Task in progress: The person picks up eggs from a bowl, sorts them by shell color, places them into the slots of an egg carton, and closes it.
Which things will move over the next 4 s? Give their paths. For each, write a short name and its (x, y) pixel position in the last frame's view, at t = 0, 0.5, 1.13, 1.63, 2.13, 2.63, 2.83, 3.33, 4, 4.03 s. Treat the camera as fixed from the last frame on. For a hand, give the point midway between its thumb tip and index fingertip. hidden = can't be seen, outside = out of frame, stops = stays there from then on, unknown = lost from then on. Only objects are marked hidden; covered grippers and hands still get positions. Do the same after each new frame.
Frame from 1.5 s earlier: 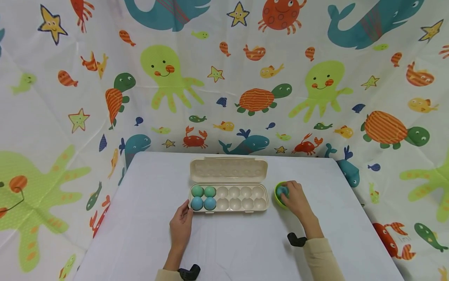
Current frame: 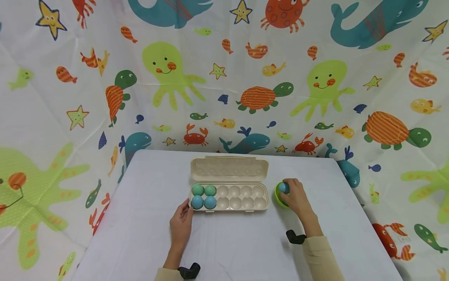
blue egg: (283, 187) (270, 185) (246, 189) (234, 193) (223, 201) stops
right hand: (279, 188) (266, 184) (241, 190) (227, 193) (218, 200) (217, 202) (217, 202) (217, 202) (231, 194) (232, 193)

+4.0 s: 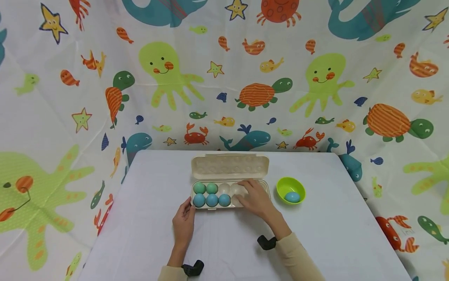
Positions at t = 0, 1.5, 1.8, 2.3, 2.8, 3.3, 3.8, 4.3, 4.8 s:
blue egg: (293, 197) (293, 197) (288, 193) (286, 191) (285, 187) (276, 181) (259, 183) (243, 189) (235, 195)
right hand: (233, 191) (284, 190) (284, 194) (282, 193) (279, 189) (272, 181) (254, 183) (238, 189) (230, 195)

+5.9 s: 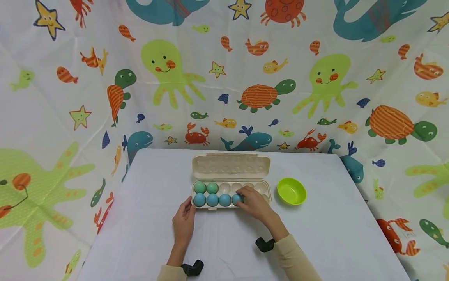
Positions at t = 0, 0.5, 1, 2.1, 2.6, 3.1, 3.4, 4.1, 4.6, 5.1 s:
beige egg carton with hinged lid: (232, 183) (232, 183) (232, 183) (231, 183) (232, 186) (233, 188) (232, 189) (233, 191) (233, 194) (232, 195)
left hand: (188, 202) (188, 203) (188, 203) (187, 202) (187, 201) (186, 200) (183, 193) (202, 177) (200, 192) (200, 202)
right hand: (231, 199) (236, 184) (248, 157) (252, 156) (253, 162) (255, 168) (255, 172) (256, 179) (259, 192) (259, 201)

